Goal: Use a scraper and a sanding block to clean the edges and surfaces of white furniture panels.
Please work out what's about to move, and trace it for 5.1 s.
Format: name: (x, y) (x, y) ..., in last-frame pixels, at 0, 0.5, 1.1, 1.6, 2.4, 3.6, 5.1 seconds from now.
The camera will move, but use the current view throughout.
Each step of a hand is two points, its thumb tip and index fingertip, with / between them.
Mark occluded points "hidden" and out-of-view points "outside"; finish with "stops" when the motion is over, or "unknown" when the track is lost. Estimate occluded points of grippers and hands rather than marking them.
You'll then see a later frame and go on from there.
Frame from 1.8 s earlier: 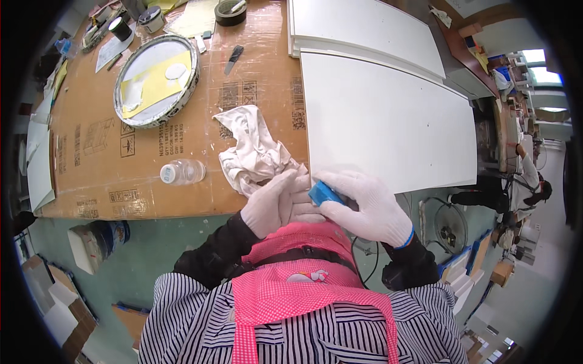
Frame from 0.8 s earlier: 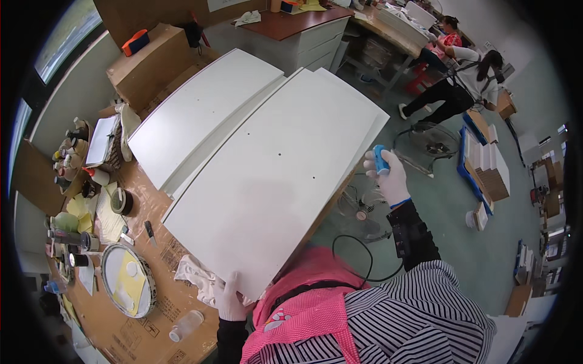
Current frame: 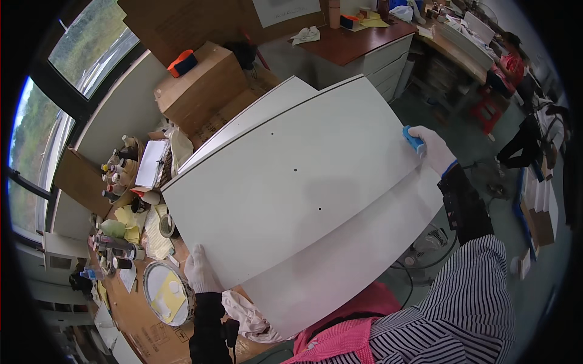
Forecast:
blue sanding block: (413, 138) (331, 94) (402, 139) (243, 351) outside (257, 308) (246, 318)
white panel with drilled holes: (290, 177) (261, 152) (253, 147) stops
metal scraper blade: (196, 264) (196, 264) (196, 264) (196, 264) (208, 255) (246, 227) (349, 206)
left hand: (196, 244)/(209, 245) (180, 209)/(187, 223) (215, 270)/(202, 259) (250, 342)/(231, 330) outside (261, 306)/(273, 300) (254, 309)/(268, 310)
right hand: (416, 129)/(410, 136) (327, 82)/(328, 91) (405, 128)/(392, 133) (256, 351)/(237, 345) (203, 254)/(203, 250) (251, 240)/(244, 224) (372, 195)/(375, 190)

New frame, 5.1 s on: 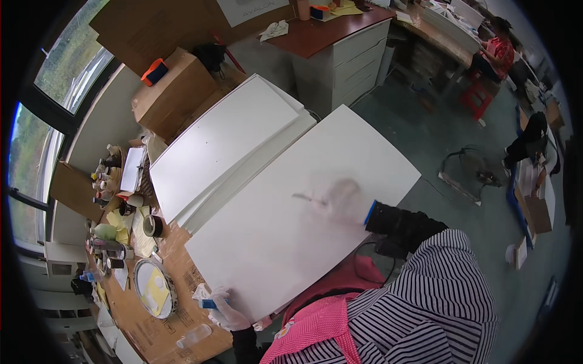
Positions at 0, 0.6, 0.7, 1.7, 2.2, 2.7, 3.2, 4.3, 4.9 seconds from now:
metal scraper blade: (305, 197) (415, 144) (413, 149) (392, 181) (395, 174) (392, 176) (392, 176) (389, 176) (387, 174)
right hand: (328, 186)/(334, 181) (407, 149)/(405, 140) (410, 156)/(406, 149) (398, 184)/(393, 174) (399, 183)/(393, 174) (399, 183)/(392, 173) (399, 183)/(391, 172) (395, 186)/(393, 176) (394, 186)/(392, 174)

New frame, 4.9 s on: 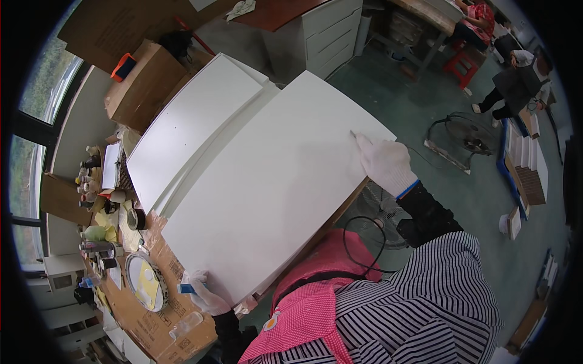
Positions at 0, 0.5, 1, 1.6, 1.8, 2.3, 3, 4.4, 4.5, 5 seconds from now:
metal scraper blade: (355, 137) (361, 127) (360, 128) (373, 120) (313, 192) (314, 204) hidden (242, 151) (242, 152) (234, 232)
right hand: (365, 150)/(362, 137) (369, 144)/(365, 133) (370, 144)/(367, 133) (370, 134)/(367, 124) (330, 200)/(322, 189) (332, 217)/(323, 202) (272, 126)/(274, 120) (247, 155)/(247, 142) (247, 155)/(247, 143) (247, 235)/(234, 226)

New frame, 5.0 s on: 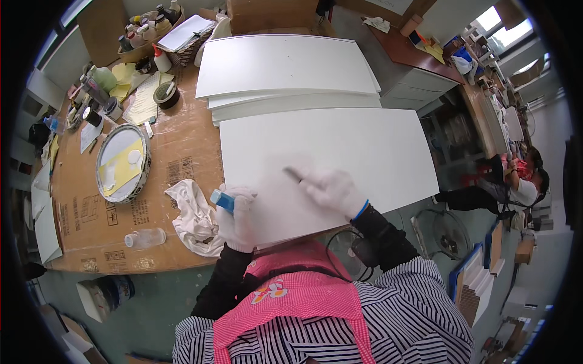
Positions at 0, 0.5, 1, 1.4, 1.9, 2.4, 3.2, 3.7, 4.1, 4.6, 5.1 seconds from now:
blue sanding block: (224, 201) (213, 213) (216, 209) (232, 198) (236, 196) (237, 195) (231, 199) (222, 204) (222, 205) (218, 205) (214, 207)
metal scraper blade: (294, 175) (253, 179) (249, 126) (229, 130) (244, 119) (236, 123) (283, 116) (286, 115) (236, 121) (265, 116) (237, 134)
left hand: (241, 198)/(249, 199) (224, 206)/(236, 199) (230, 203)/(240, 197) (245, 194)/(255, 194) (251, 193)/(255, 193) (250, 192)/(255, 191) (242, 194)/(254, 195) (235, 199)/(247, 193) (232, 199)/(246, 192) (233, 199)/(246, 193) (228, 201)/(240, 198)
right hand: (307, 186)/(297, 170) (271, 179)/(261, 163) (253, 138)/(251, 124) (235, 137)/(235, 124) (243, 129)/(244, 119) (235, 126)/(239, 119) (280, 123)/(283, 114) (282, 122)/(287, 111) (236, 125)/(239, 123) (272, 124)/(269, 108) (251, 139)/(241, 126)

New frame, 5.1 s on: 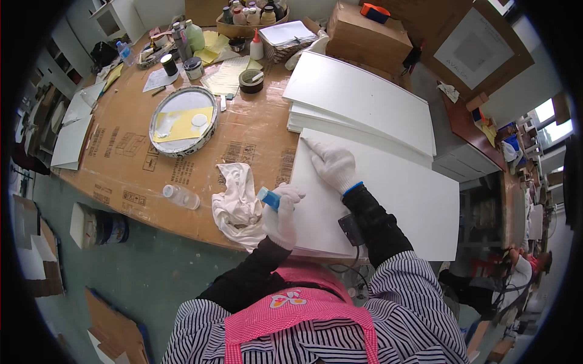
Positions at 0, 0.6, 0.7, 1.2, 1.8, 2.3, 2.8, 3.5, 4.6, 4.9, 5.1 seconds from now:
blue sanding block: (270, 197) (270, 196) (270, 197) (263, 196) (256, 195) (206, 212) (215, 215) (224, 202) (236, 202) (221, 197) (230, 188)
metal scraper blade: (307, 144) (315, 138) (309, 144) (344, 139) (325, 142) (332, 158) (287, 245) (315, 247) (380, 187) (322, 209) (306, 222)
left hand: (286, 197)/(296, 199) (287, 197)/(296, 199) (286, 197)/(296, 199) (279, 189)/(277, 179) (269, 192)/(275, 185) (209, 207)/(222, 204) (226, 212)/(229, 212) (243, 198)/(251, 195) (249, 196)/(268, 193) (237, 187)/(254, 181) (243, 177)/(260, 171)
right hand: (318, 154)/(313, 139) (319, 147)/(316, 133) (320, 154)/(316, 141) (347, 148)/(347, 134) (332, 152)/(329, 136) (339, 168)/(335, 154) (313, 250)/(297, 246) (331, 246)/(320, 235) (380, 199)/(381, 186) (340, 218)/(335, 205) (320, 233)/(310, 218)

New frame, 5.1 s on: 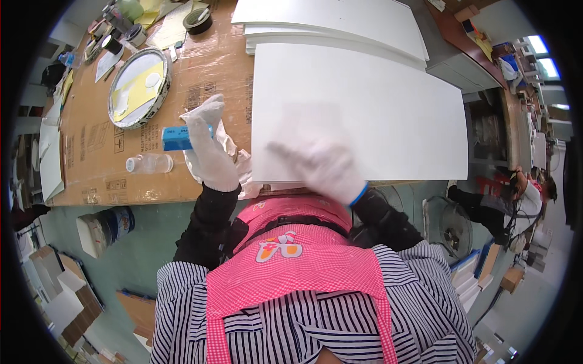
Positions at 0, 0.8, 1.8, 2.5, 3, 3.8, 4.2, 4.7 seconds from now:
blue sanding block: (179, 138) (246, 103) (176, 131) (249, 123) hidden hidden hidden hidden
metal scraper blade: (281, 151) (391, 142) (264, 162) (286, 83) hidden hidden hidden hidden
left hand: (187, 121)/(210, 107) (269, 90)/(284, 89) (207, 112)/(214, 96) (278, 115)/(287, 108) (291, 125)/(283, 107) (301, 117)/(297, 106) (296, 115)/(293, 111) (304, 123)/(299, 116)
right hand: (301, 160)/(285, 144) (393, 164)/(390, 151) (278, 158)/(275, 150) (293, 96)/(296, 98) (448, 100)/(453, 101) stops

